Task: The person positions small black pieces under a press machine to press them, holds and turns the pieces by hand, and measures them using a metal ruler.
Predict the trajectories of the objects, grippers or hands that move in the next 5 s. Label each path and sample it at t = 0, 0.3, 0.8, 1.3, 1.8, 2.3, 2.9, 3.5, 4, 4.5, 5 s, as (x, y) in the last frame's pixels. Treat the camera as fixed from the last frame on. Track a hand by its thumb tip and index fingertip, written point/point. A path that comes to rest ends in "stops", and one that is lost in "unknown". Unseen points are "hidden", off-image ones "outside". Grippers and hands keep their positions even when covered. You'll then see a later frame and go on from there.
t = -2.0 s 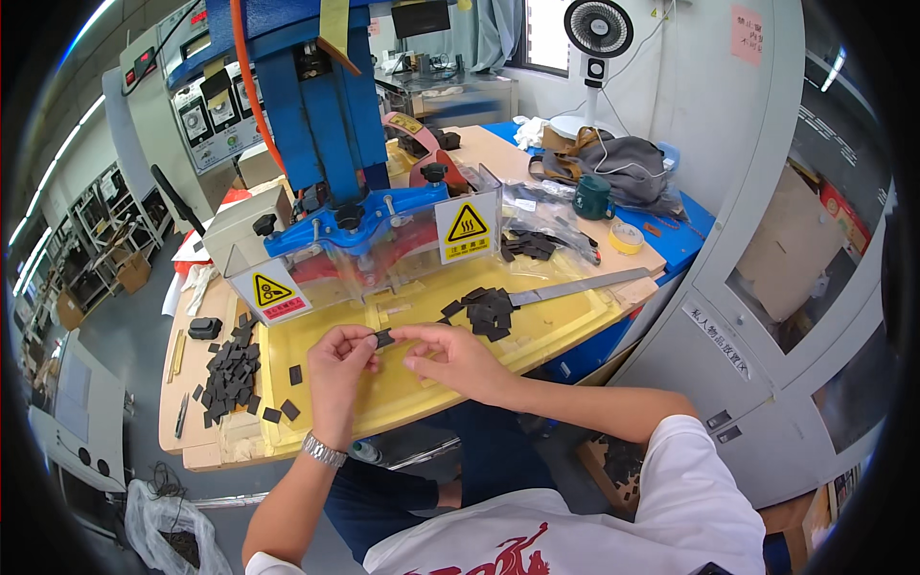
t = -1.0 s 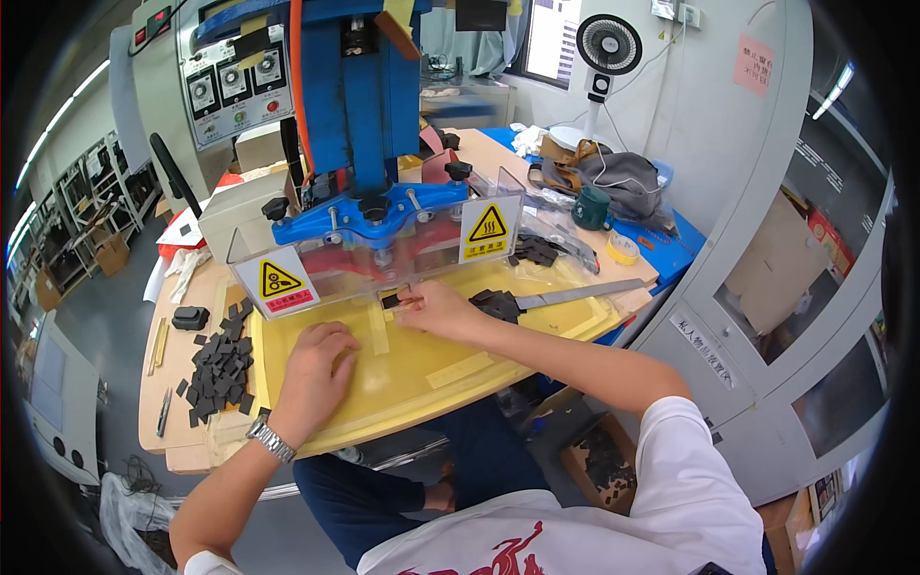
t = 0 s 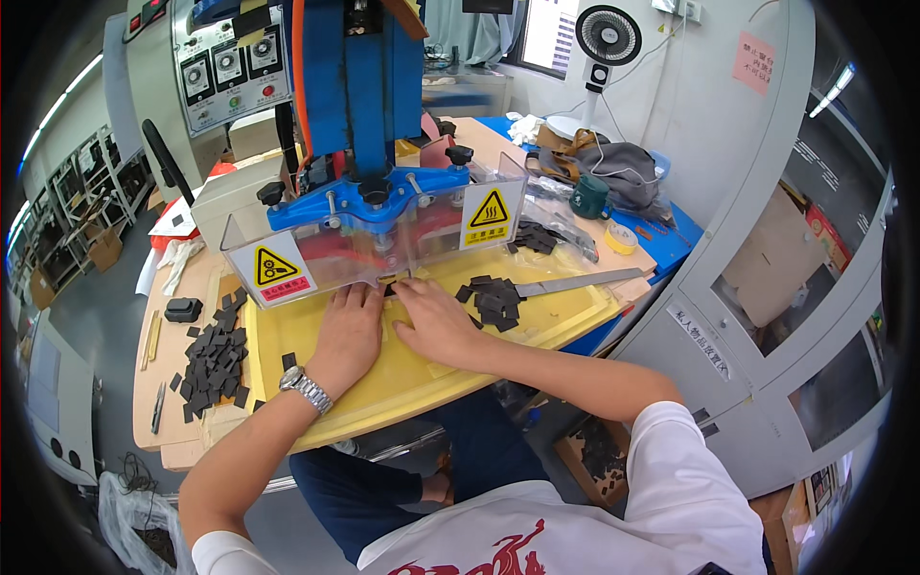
left hand: (372, 315)/(378, 285) (371, 317)/(378, 287) (368, 321)/(377, 287) (362, 317)/(372, 287) (363, 319)/(373, 289) (363, 319)/(372, 289) (366, 324)/(374, 292) (367, 325)/(381, 291) (369, 323)/(384, 289) (371, 324)/(388, 291) (428, 427)/(449, 398)
right hand: (399, 327)/(400, 285) (407, 323)/(404, 292) (404, 317)/(398, 289) (401, 312)/(393, 288) (399, 312)/(392, 286) (399, 316)/(397, 287) (401, 316)/(397, 287) (409, 313)/(403, 291) (413, 315)/(413, 308) (444, 319)/(427, 299) (448, 337)/(436, 316)

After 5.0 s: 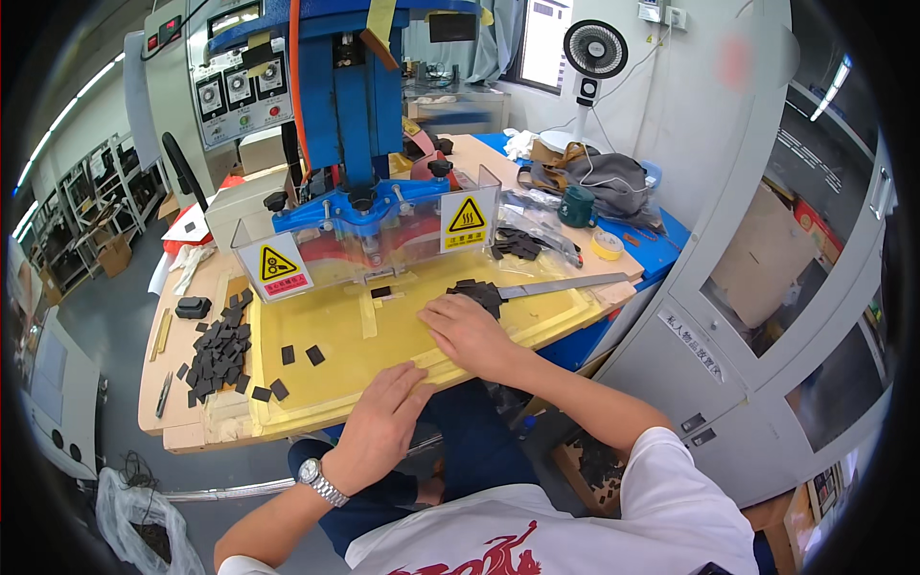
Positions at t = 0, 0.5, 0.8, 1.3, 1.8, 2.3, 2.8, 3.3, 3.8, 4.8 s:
small black rectangular piece: (315, 355) (315, 355) (315, 355) (315, 355) (315, 355) (310, 354) (334, 348) (375, 343) stops
left hand: (411, 416)/(430, 389) (431, 459)/(450, 442) (431, 483)/(441, 472) (418, 484)/(431, 473) (356, 409)/(366, 386) (308, 366)/(303, 338) (325, 351)/(320, 345) (362, 348)/(362, 335) (364, 350)/(361, 331) (372, 348)/(373, 351)
right hand: (436, 336)/(424, 316) (423, 343)/(413, 330) (422, 343)/(412, 330) (421, 345)/(414, 335) (417, 345)/(412, 337) (416, 342)/(416, 340) (410, 339)/(407, 333) (388, 342)/(384, 345) (393, 342)/(390, 347) (387, 353)/(386, 351)

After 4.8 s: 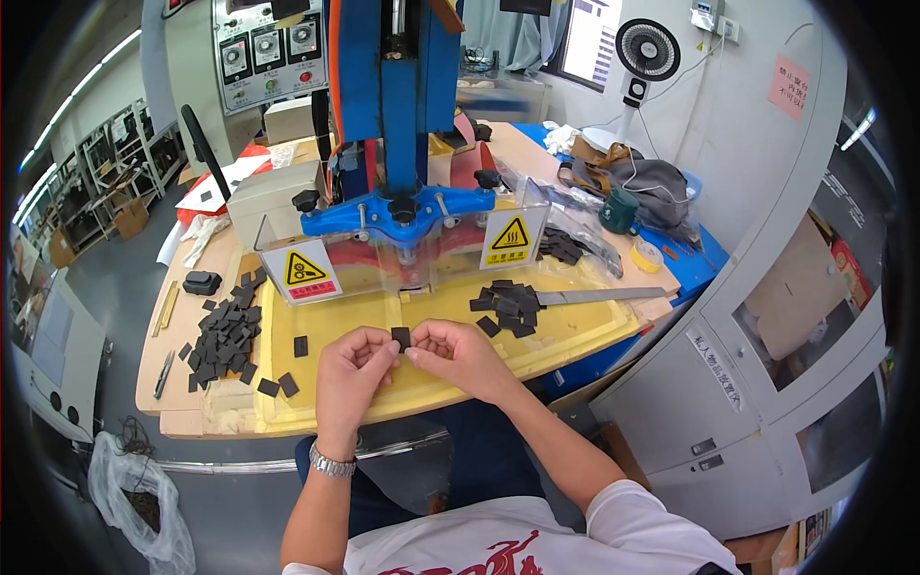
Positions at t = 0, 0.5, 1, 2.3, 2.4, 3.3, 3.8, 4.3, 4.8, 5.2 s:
small black rectangular piece: (409, 286) (409, 286) (409, 286) (409, 286) (409, 286) (409, 286) (413, 282) (427, 293) hidden hidden
small black rectangular piece: (401, 338) (406, 346) (404, 341) (406, 341) (406, 341) (385, 342) (380, 343) (378, 345) (384, 350) (397, 363)
left hand: (395, 347)/(395, 350) (392, 347)/(397, 352) (389, 347)/(396, 353) (392, 349)/(397, 353) (392, 349)/(397, 353) (385, 346)/(387, 345) (375, 350)/(378, 334) (385, 360)/(379, 335) (385, 367)/(382, 343) (399, 374)/(399, 352)
right hand: (410, 353)/(409, 350) (416, 348)/(418, 351) (417, 346)/(408, 333) (420, 347)/(408, 329) (418, 346)/(408, 331) (415, 338)/(411, 341) (416, 279)/(416, 289) (445, 288)/(446, 301) (409, 347)/(410, 351) (407, 361)/(406, 366)

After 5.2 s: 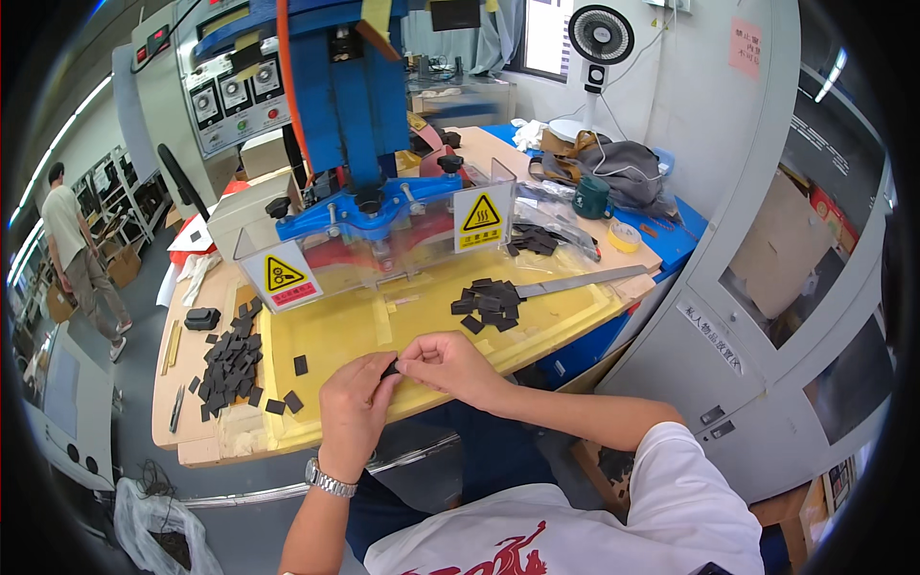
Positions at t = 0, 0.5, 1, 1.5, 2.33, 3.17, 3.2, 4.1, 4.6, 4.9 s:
small black rectangular piece: (391, 368) (388, 371) (393, 347) (397, 296) stops
left hand: (394, 378)/(391, 357) (383, 382)/(383, 365) (394, 358)/(391, 332) (362, 364)/(360, 330) (383, 324)/(386, 295) (379, 321)/(386, 293) (379, 320)/(386, 293) (374, 327)/(390, 300) stops
right hand: (400, 366)/(400, 371) (403, 385)/(395, 364) (412, 372)/(399, 343) (402, 313)/(404, 287) (401, 325)/(403, 287) (410, 317)/(407, 291) (410, 317)/(407, 291) (411, 319)/(407, 294) (419, 320)/(408, 297) (423, 320)/(407, 299)

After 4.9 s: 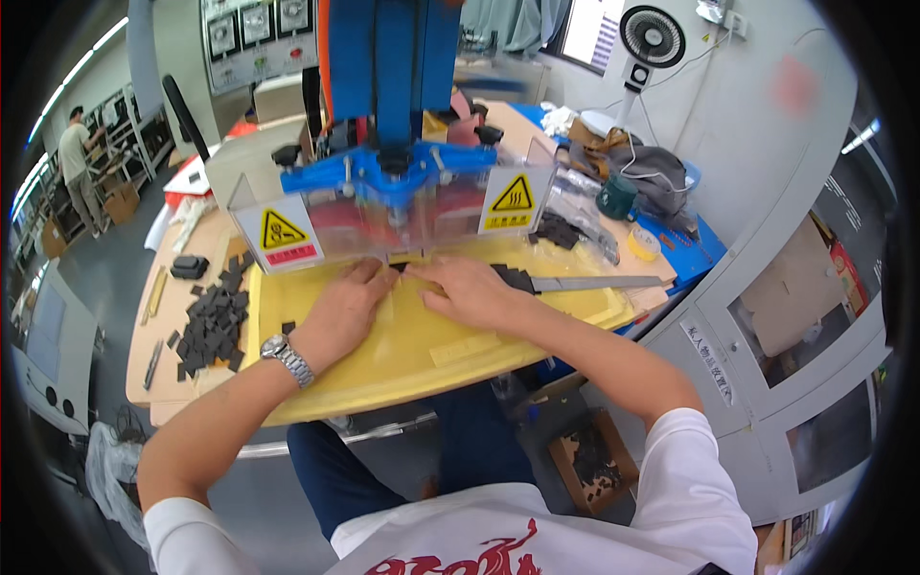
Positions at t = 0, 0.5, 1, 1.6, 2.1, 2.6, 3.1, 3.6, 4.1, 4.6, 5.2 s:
left hand: (375, 293)/(393, 269) (378, 292)/(396, 273) (377, 292)/(395, 270) (375, 288)/(394, 268) (374, 292)/(395, 268) (373, 292)/(390, 267) (368, 293)/(389, 269) (391, 355)/(410, 332) (397, 365)/(414, 339) stops
right hand: (427, 295)/(413, 270) (430, 291)/(413, 266) (430, 292)/(416, 274) (433, 284)/(417, 265) (429, 289)/(415, 267) (430, 287)/(415, 268) (438, 287)/(421, 268) (499, 315)/(488, 299) (472, 326)/(468, 309) (467, 326)/(464, 309) (483, 312)/(494, 303)

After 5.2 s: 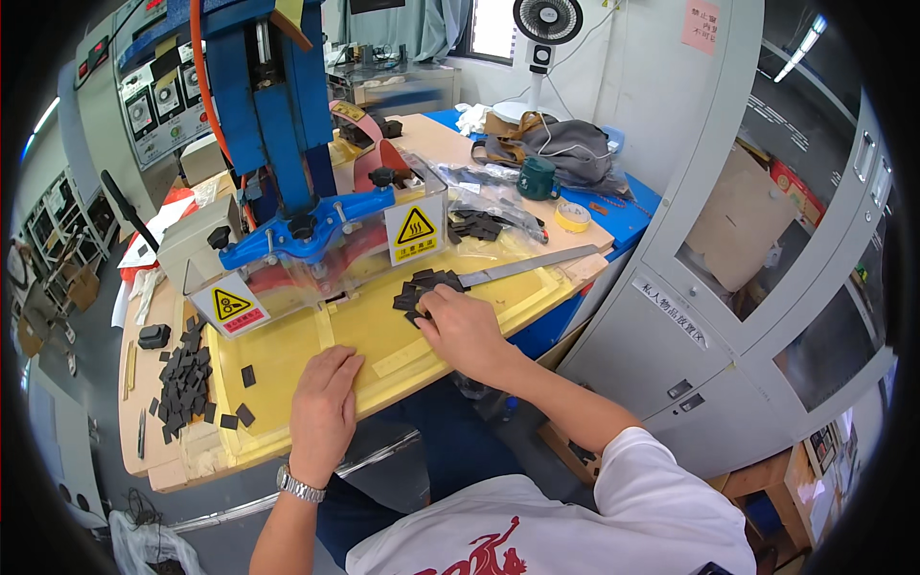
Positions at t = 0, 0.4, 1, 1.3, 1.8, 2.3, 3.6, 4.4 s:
small black rectangular piece: hidden hidden (405, 311) (406, 313) (410, 312) (379, 380) (369, 417) (367, 410)
left hand: (348, 390)/(356, 362) (381, 346)/(388, 316) (393, 327)/(391, 315) (395, 325)/(392, 314) (396, 329)/(400, 313) (366, 377)/(366, 370) (352, 419)/(357, 418) (344, 412)/(344, 398)
right hand: (420, 323)/(428, 312) (423, 322)/(431, 313) (430, 321)/(430, 307) (426, 328)/(428, 317) (419, 315)/(413, 307) (395, 385)/(386, 368) (385, 418)/(386, 425) (382, 417)/(380, 425)

